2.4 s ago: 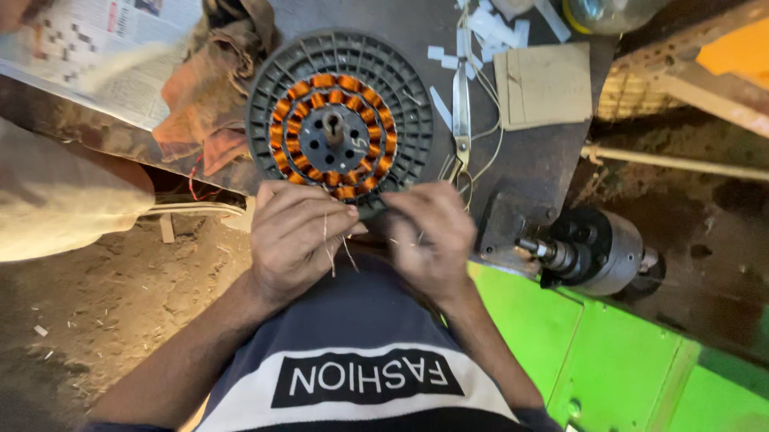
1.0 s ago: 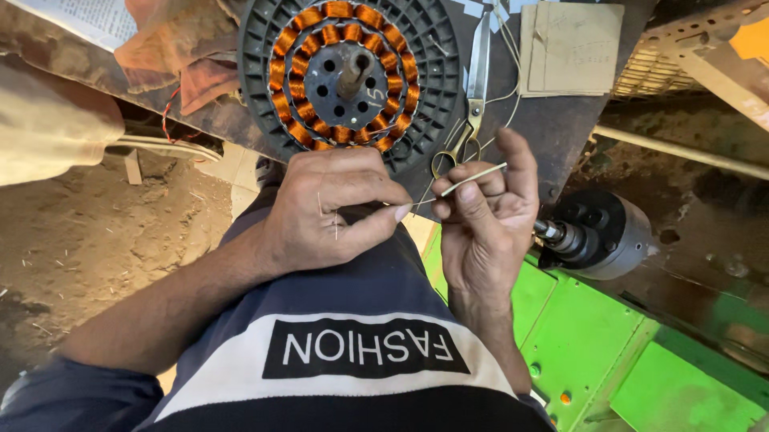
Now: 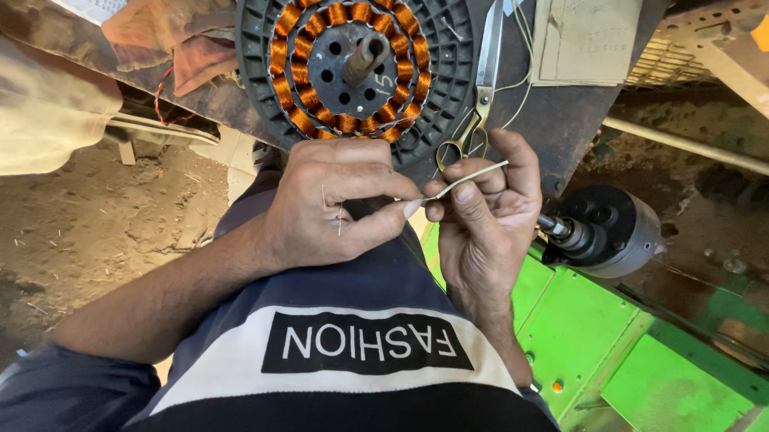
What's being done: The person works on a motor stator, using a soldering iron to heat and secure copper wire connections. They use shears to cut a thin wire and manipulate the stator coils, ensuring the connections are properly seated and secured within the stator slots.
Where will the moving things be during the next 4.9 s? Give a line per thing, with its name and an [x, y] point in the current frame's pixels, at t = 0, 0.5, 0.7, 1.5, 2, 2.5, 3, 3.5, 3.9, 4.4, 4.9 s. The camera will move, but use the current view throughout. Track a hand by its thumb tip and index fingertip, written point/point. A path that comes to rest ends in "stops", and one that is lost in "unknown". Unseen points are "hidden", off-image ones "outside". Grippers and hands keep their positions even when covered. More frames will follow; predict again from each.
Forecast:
short cream insulation sleeve: [471, 176] [469, 185] [463, 199] [463, 171] [435, 158] [407, 168] [392, 139] [415, 134] hidden hidden hidden
short cream insulation sleeve: hidden hidden hidden hidden hidden hidden hidden hidden [476, 114] [450, 213] [462, 201]
left hand: [411, 205]/[411, 199] [410, 203]/[413, 194] [413, 207]/[413, 192] [381, 172]/[388, 151] [367, 166]/[378, 144] [386, 168]/[392, 153] [417, 140]/[395, 120] [390, 130]/[387, 123] [401, 139]/[397, 130] [414, 199]/[420, 181] [424, 206]/[419, 197]
right hand: [466, 184]/[497, 133] [458, 196]/[500, 147] [450, 203]/[501, 151] [439, 175]/[491, 134] [419, 155]/[476, 103] [442, 191]/[472, 161] [385, 201]/[389, 173] [483, 114]/[492, 102] [486, 121]/[490, 108] [422, 169]/[432, 163] [523, 205]/[524, 198]

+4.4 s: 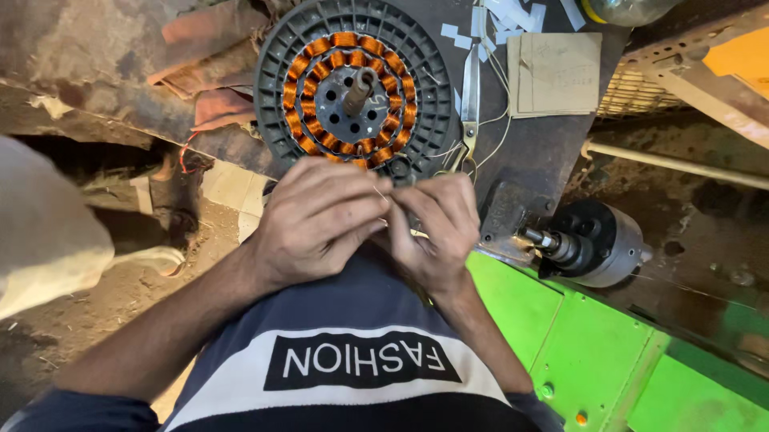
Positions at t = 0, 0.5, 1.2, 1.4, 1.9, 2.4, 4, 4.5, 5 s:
short cream insulation sleeve: [417, 234] [427, 223] [440, 208] [439, 208] [439, 209] [436, 214] hidden hidden hidden
left hand: [382, 224]/[383, 207] [392, 230]/[387, 222] [392, 238]/[391, 229] [391, 236]/[392, 230] [391, 235]/[390, 227] [387, 230]/[376, 207] unknown
right hand: [390, 199]/[395, 192] [479, 222]/[479, 216] [444, 209]/[464, 166] [443, 210]/[465, 167] [438, 215]/[468, 172] [423, 218]/[469, 187] unknown

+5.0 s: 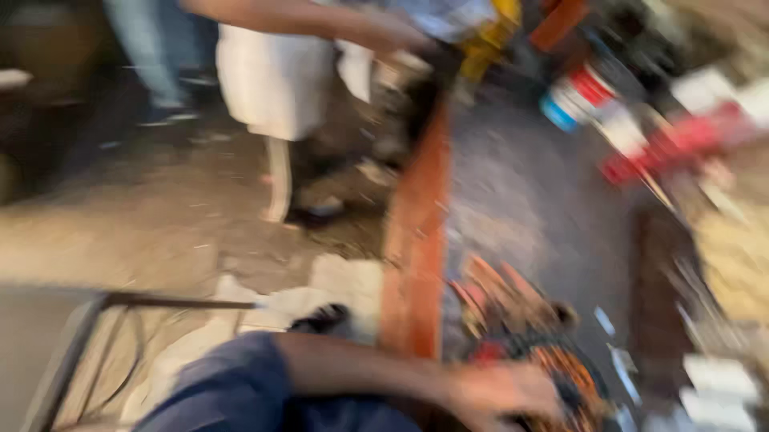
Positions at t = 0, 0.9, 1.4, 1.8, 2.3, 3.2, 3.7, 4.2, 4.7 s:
copper-wound motor stator: [565, 382] [565, 382] [565, 382] [565, 382] outside outside [588, 423] [598, 431] [595, 426]
left hand: [501, 423]/[541, 406] outside [513, 414]/[543, 402] outside/[584, 407] outside/[586, 413] outside/[600, 410] [557, 425]/[648, 425] [559, 431]/[650, 423] [563, 429]/[657, 425]
right hand: [547, 425]/[594, 420] outside outside outside outside outside outside outside outside

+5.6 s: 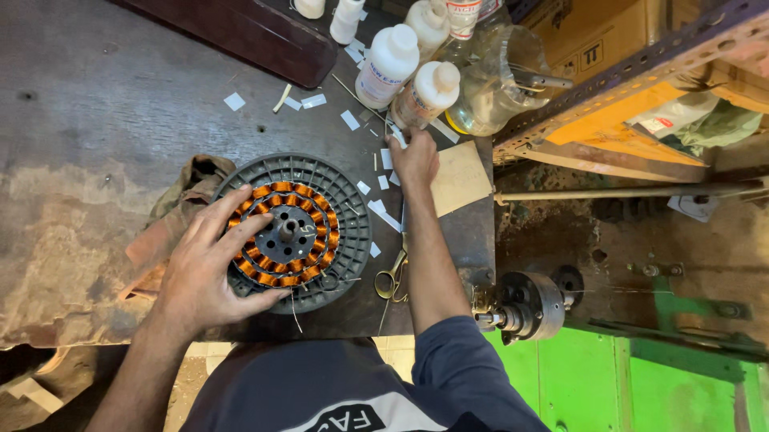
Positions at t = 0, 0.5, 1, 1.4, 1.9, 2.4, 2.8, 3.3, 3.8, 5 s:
copper-wound motor stator: [282, 234] [280, 240] [278, 242] [267, 241] [248, 238] [248, 239] [248, 236] [255, 228] [268, 221] [280, 222]
small white insulation paper piece: hidden hidden [422, 146] [377, 185] [294, 244] hidden hidden hidden hidden hidden
left hand: [283, 289]/[268, 214] [282, 296]/[264, 219] [277, 298]/[261, 224] [271, 299]/[248, 227] [275, 292]/[226, 230] [275, 294]/[229, 230] [274, 290]/[229, 227] [279, 284]/[237, 223] [290, 277]/[251, 213] [293, 277]/[260, 207]
right hand: [393, 139]/[404, 136] [410, 149]/[416, 143] [419, 150]/[441, 123] [381, 191]/[385, 172] [304, 250]/[299, 239] [296, 251]/[305, 229] [296, 246]/[299, 224] [303, 252]/[301, 235] [319, 245]/[315, 232] [378, 80]/[393, 83]

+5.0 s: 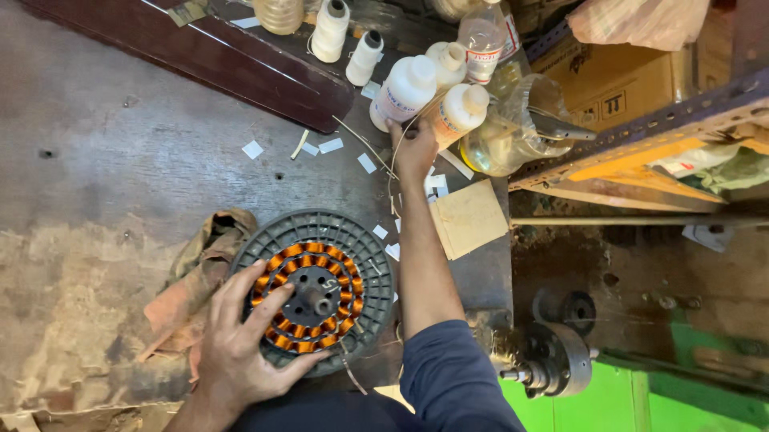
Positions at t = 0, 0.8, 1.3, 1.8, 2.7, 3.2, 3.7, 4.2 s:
copper-wound motor stator: [306, 296] [298, 298] [297, 301] [295, 308] [297, 307] [295, 298] [297, 293] [300, 292]
left hand: [319, 349]/[286, 284] [304, 355]/[276, 286] [302, 361]/[275, 291] [301, 367]/[274, 297] [304, 366]/[278, 294] [300, 357]/[275, 288] [301, 353]/[277, 282] [306, 350]/[283, 281]
right hand: [393, 124]/[407, 125] [400, 160]/[395, 146] [407, 196]/[406, 184] [412, 152]/[420, 154] [402, 167]/[407, 162] [418, 181]/[425, 169] [455, 178]/[460, 169] [415, 203]/[423, 190]

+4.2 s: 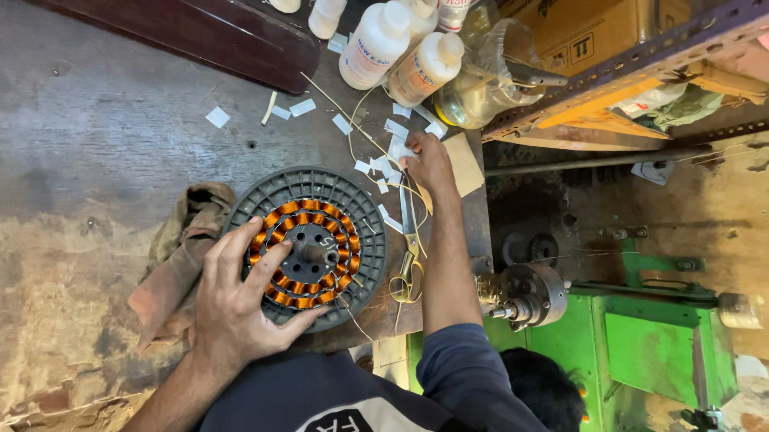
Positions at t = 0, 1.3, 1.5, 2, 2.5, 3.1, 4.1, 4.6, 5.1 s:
brass-handled scissors: [411, 242] [411, 242] [411, 242] [411, 242] [411, 242] [422, 257] [379, 344] [386, 352] [380, 351]
white insulation paper strip: hidden [415, 163] [413, 160] [421, 154] [348, 356] [367, 306] [368, 308] [365, 308] [372, 310]
left hand: [318, 307]/[286, 243] [318, 304]/[286, 240] [317, 304]/[284, 239] [300, 357]/[280, 319] [347, 346]/[344, 332] [354, 315]/[355, 309] [351, 311]/[358, 307] [359, 313]/[362, 304] [362, 317]/[362, 310]
right hand: [402, 160]/[408, 145] [402, 170]/[423, 161] [403, 166]/[420, 157] [428, 159]/[428, 156] [362, 355]/[364, 334] [427, 293]/[429, 299] [387, 383]/[393, 390] [400, 387]/[397, 394] [390, 391]/[392, 394]

